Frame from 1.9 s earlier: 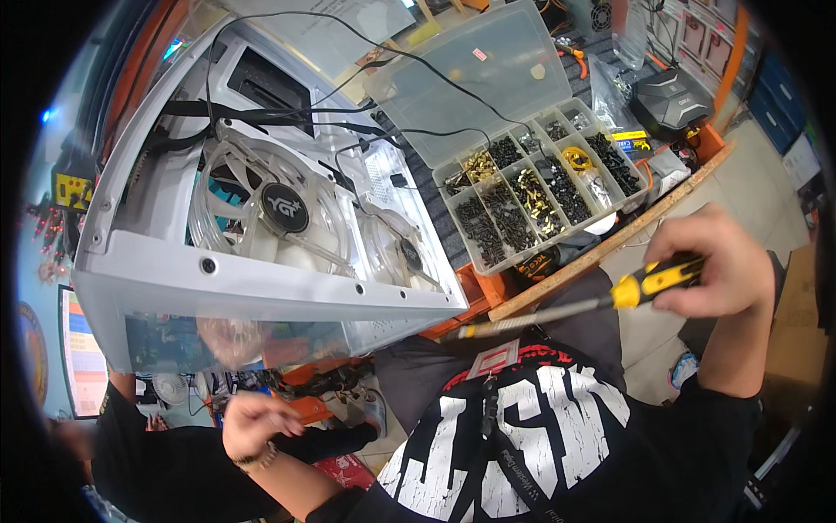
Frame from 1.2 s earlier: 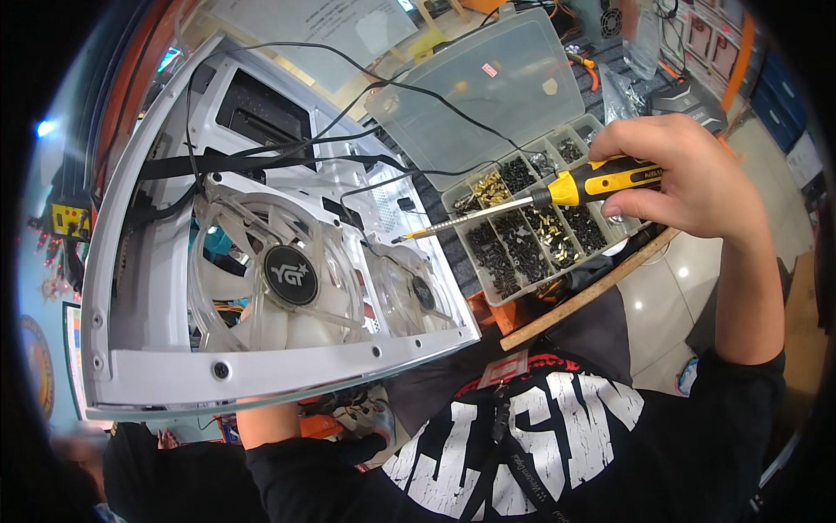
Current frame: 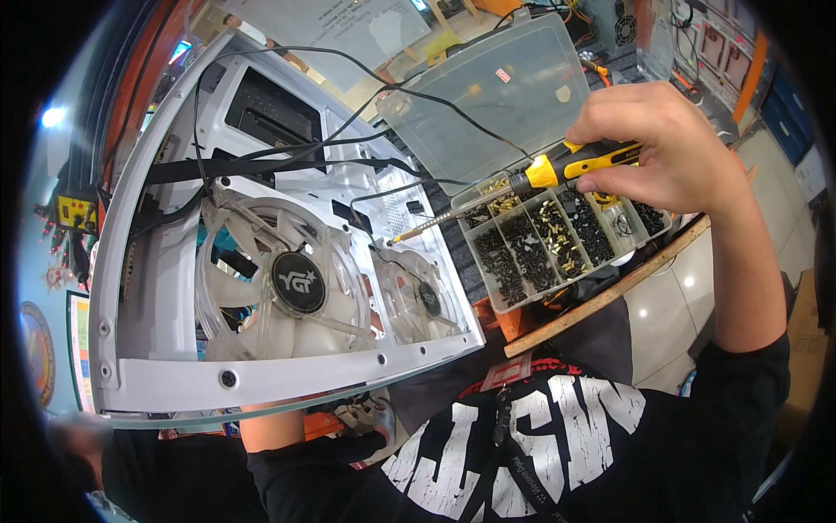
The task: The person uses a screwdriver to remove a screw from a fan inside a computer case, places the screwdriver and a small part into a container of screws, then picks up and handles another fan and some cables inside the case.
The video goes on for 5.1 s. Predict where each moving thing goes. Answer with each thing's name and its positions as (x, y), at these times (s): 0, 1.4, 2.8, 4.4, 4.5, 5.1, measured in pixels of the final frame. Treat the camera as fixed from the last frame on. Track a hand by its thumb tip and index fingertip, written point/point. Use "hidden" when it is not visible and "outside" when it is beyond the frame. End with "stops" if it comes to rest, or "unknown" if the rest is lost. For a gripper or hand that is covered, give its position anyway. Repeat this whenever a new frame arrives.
yellow and black screwdriver: (529, 178) (529, 174) (526, 179) hidden (644, 150) (644, 150)
thin black fan cable: (385, 82) (385, 82) (385, 82) (385, 82) (385, 82) outside
left hand: (269, 261)/(277, 265) (270, 265)/(276, 266) (269, 265)/(274, 264) (245, 407)/(268, 364) (261, 405)/(276, 359) (269, 382)/(306, 375)
right hand: (587, 184)/(589, 142) (581, 169)/(578, 134) (578, 195)/(583, 150) (614, 151)/(619, 125) (557, 176)/(563, 133) (490, 101)/(489, 125)

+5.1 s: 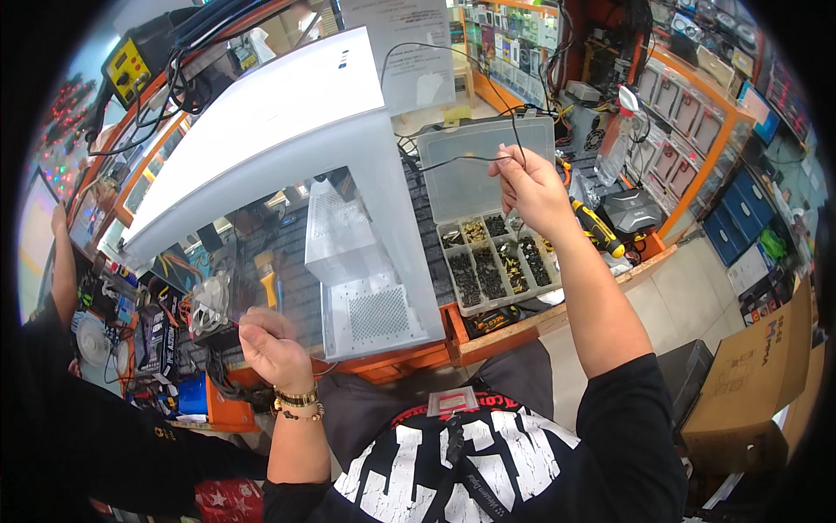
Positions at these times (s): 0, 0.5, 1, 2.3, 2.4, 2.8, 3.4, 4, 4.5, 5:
clear plastic screw organizer box: (500, 248) (500, 248) (500, 248) (517, 252) (513, 252) (513, 250) (516, 250) (523, 255) (554, 345) (561, 313)
orange wooden drawer: (549, 303) (549, 303) (549, 303) (549, 303) (549, 303) (549, 303) (563, 308) (562, 337) stops
thin black fan cable: (477, 68) (441, 95) (441, 239) stops
left hand: (242, 323)/(276, 332) (208, 296)/(243, 304) (201, 338)/(203, 329) (494, 310)/(488, 287) (491, 307)/(487, 284) (487, 304)/(488, 278) (477, 292)/(489, 249) (485, 307)/(481, 258) (484, 383)/(501, 337) (466, 393)/(464, 379)
right hand: (499, 158)/(492, 174) (464, 218)/(458, 218) (519, 162)/(523, 137) (583, 289)/(564, 262) (582, 290)/(564, 265) (579, 282)/(565, 259) (522, 337)/(540, 319) (597, 289)/(588, 288) (626, 296)/(607, 292) (611, 309)/(607, 299)

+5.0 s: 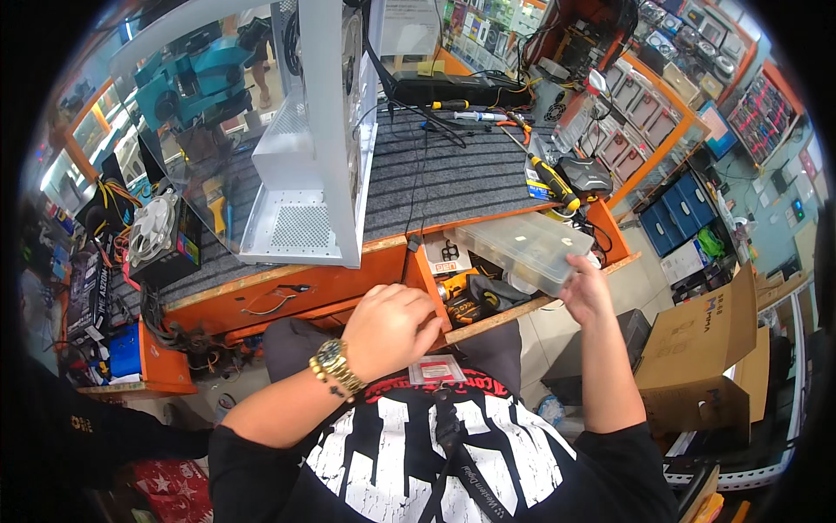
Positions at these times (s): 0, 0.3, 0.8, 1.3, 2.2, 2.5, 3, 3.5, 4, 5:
white computer case: (261, 124) (261, 124) (261, 124) (261, 124) (261, 124) (261, 124) (261, 124) (261, 124) (308, 98) (292, 93)
clear plastic screw organizer box: (525, 248) (495, 241) (468, 236) (468, 236) hidden hidden hidden hidden hidden hidden
orange wooden drawer: (516, 275) (516, 275) (516, 275) (525, 280) (508, 245) (491, 252) stops
thin black fan cable: (423, 157) (423, 157) (423, 157) (423, 157) (484, 92) outside stops
left hand: (435, 323)/(433, 308) (420, 333)/(416, 323) (421, 325)/(418, 317) (453, 251)/(439, 223) (490, 130)/(491, 96) (490, 198)/(482, 168) (376, 289)/(384, 268) (160, 254)/(159, 225) (143, 153)/(138, 127) (99, 108)/(144, 123)
right hand: (568, 254)/(561, 248) (507, 242)/(501, 237) (533, 260)/(537, 247) (588, 283)/(593, 284) (542, 244)/(545, 233) (519, 221)/(518, 211) (481, 185)/(500, 151) (453, 56)/(462, 27) outside/(427, 7) outside/(426, 12)

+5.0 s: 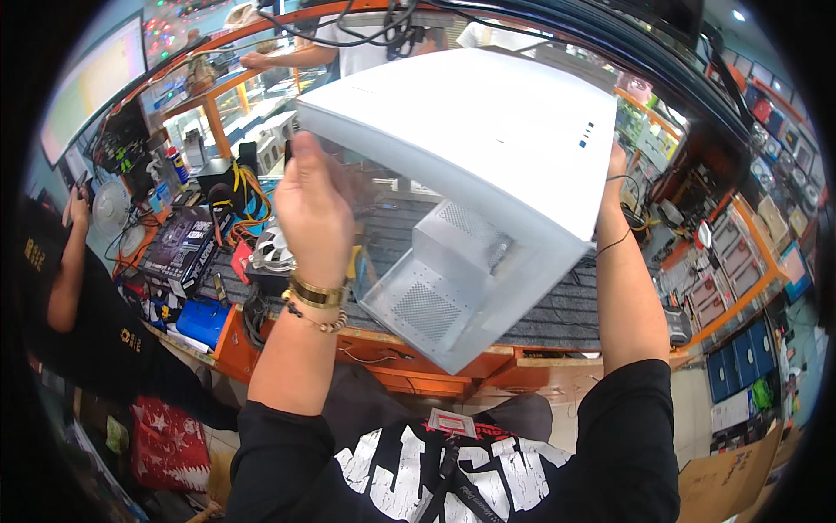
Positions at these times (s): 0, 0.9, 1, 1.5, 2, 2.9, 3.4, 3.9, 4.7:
white computer case: (464, 196) (485, 202) (486, 201) (518, 211) (505, 218) (515, 237) (510, 229) (506, 216) (494, 187)
bundle of black case cables: (555, 224) (555, 224) (555, 224) (555, 224) (525, 271) (507, 300) (521, 288) (516, 297) (499, 252)
left hand: (292, 136)/(335, 175) (347, 109)/(369, 117) (350, 111)/(370, 117) (390, 395)/(397, 385) (584, 354)/(580, 319) (488, 426)/(494, 401) (368, 265)/(343, 204) (373, 223)/(355, 187) (474, 233)/(472, 205)
right hand: (592, 125)/(580, 139) (655, 175)/(648, 206) (652, 168)/(645, 197) (650, 169)/(642, 199) (647, 157)/(640, 188) (659, 195)/(650, 218) (555, 353)/(557, 331) (577, 370)/(573, 360) (506, 260)/(520, 231)

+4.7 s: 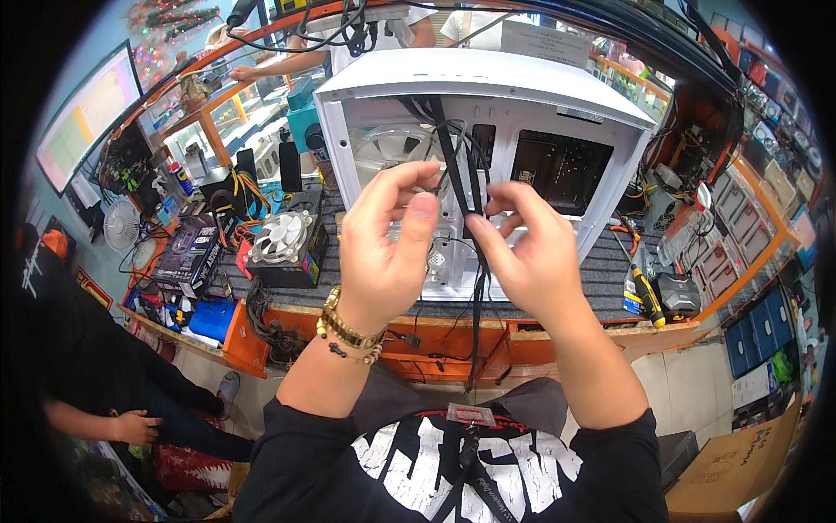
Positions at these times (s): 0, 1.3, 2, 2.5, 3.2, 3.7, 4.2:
thin black fan cable: (460, 170) (461, 157) (461, 156) (457, 143) hidden hidden hidden
bundle of black case cables: (475, 222) (500, 170) (494, 170) (476, 161) (474, 159) (474, 167) (484, 171)
left hand: (429, 198)/(430, 173) (463, 221)/(454, 235) (466, 226)/(454, 235) (427, 170)/(450, 139) (432, 186)/(450, 148) (447, 201)/(458, 152) (440, 196)/(457, 153)
right hand: (475, 226)/(490, 197) (496, 168)/(510, 160) (482, 167)/(495, 158) (475, 180)/(478, 155) (477, 171)/(494, 154) (486, 180)/(494, 154) (489, 192)/(503, 178)

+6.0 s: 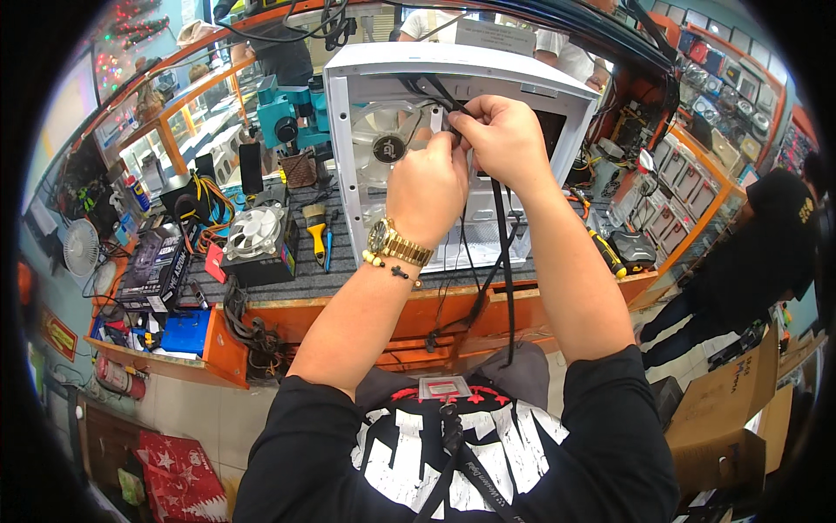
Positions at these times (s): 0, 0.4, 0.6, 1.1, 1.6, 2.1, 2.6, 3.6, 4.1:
white computer case: (457, 144) (457, 144) (457, 144) (457, 144) (457, 144) (449, 152) (490, 158) (487, 159) (474, 169)
thin black fan cable: (457, 150) (459, 179) (460, 181) (447, 167) (434, 170) (443, 171) hidden hidden hidden
bundle of black case cables: (494, 183) (474, 185) (476, 182) (455, 189) (435, 197) (445, 197) stops
left hand: (462, 148)/(452, 154) (451, 191)/(444, 177) (449, 204)/(447, 194) (457, 196)/(438, 183) (452, 218)/(427, 224) (333, 168)/(323, 149) (335, 128)/(353, 126) (367, 79)/(373, 98) (293, 160)/(300, 157)
right hand: (454, 118)/(460, 123) (459, 150)/(467, 142) (470, 173)/(486, 154) (460, 221)/(475, 181) (591, 184)/(574, 178) (537, 136)/(521, 135) (587, 162)/(564, 156) (576, 185)/(561, 179) (530, 306)/(534, 293)

